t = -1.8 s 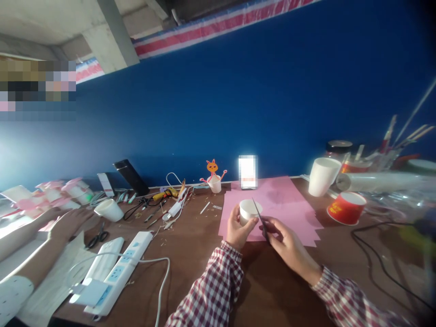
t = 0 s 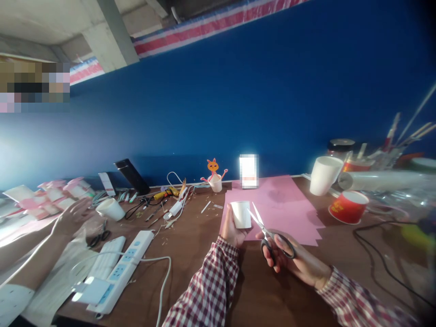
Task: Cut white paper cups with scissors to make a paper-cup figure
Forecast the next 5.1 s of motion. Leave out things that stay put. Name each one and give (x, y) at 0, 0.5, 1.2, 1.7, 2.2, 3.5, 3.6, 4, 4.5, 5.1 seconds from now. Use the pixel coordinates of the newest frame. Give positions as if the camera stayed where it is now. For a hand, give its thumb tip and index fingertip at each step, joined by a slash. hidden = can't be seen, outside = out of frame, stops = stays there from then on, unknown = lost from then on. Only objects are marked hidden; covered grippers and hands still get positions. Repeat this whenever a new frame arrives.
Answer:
left hand: (230, 203)/(246, 206) (233, 204)/(245, 205) (233, 204)/(242, 201) (232, 205)/(241, 201) (244, 209)/(245, 200) (244, 207)/(247, 204) (246, 209)/(247, 205) (250, 213)/(247, 206) (246, 208)/(247, 208) (248, 212)/(246, 201)

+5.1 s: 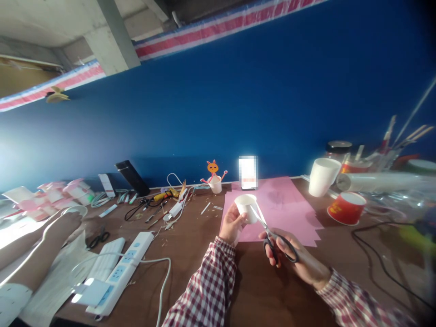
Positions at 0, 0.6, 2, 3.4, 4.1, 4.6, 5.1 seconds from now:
right hand: (274, 238)/(261, 236) (275, 236)/(262, 233) (268, 241)/(257, 242) stops

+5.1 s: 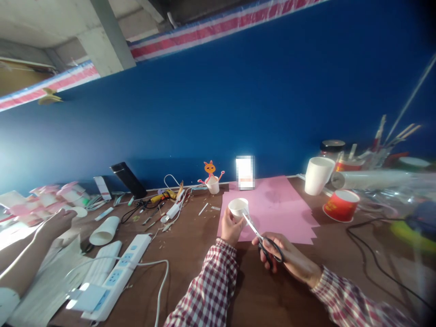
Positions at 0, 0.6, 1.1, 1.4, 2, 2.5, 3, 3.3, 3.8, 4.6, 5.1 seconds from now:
left hand: (248, 216)/(239, 206) (245, 218)/(232, 201) (241, 213)/(242, 209) (239, 212)/(242, 211) (240, 212)/(243, 212) (242, 212)/(242, 214) stops
right hand: (263, 240)/(254, 242) (266, 235)/(256, 241) (267, 233)/(257, 238) (266, 233)/(257, 239) (267, 233)/(257, 239) (266, 233)/(257, 239) (267, 233)/(258, 240) (267, 233)/(258, 240) (265, 241)/(261, 242) (271, 227)/(263, 238) (267, 231)/(258, 237)

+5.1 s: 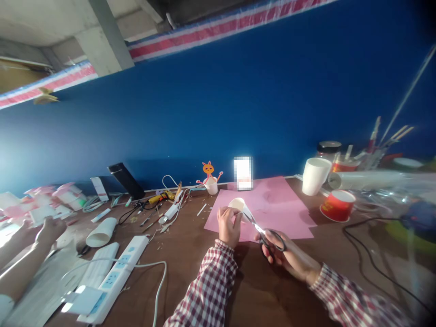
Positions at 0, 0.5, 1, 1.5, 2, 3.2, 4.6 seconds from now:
right hand: (265, 231)/(256, 237) (259, 244)/(258, 248) (270, 238)/(263, 227) (269, 239)/(263, 227) (270, 239)/(263, 227) (274, 234)/(268, 218) (268, 235)/(266, 223)

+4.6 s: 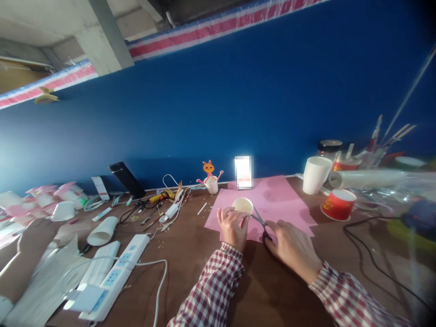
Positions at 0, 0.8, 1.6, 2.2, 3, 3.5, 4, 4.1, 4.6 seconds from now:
left hand: (247, 216)/(249, 217) (227, 205)/(226, 203) (236, 210)/(235, 207) stops
right hand: (268, 234)/(266, 223) (287, 221)/(292, 217) (287, 217)/(290, 213) (261, 237)/(256, 241) (259, 239)/(254, 241) (263, 234)/(254, 238) (260, 236)/(254, 240) stops

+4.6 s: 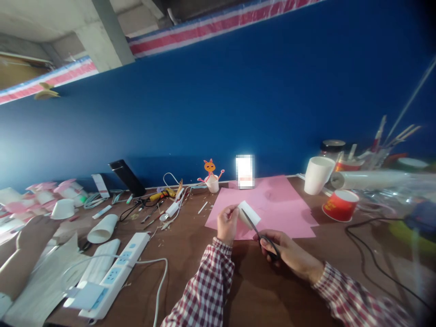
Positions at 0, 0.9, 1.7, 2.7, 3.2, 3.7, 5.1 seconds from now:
right hand: (261, 238)/(257, 241) (264, 233)/(256, 238) (262, 236)/(254, 239) (261, 235)/(254, 239) (261, 238)/(255, 240) (262, 239)/(255, 239) (270, 226)/(278, 230)

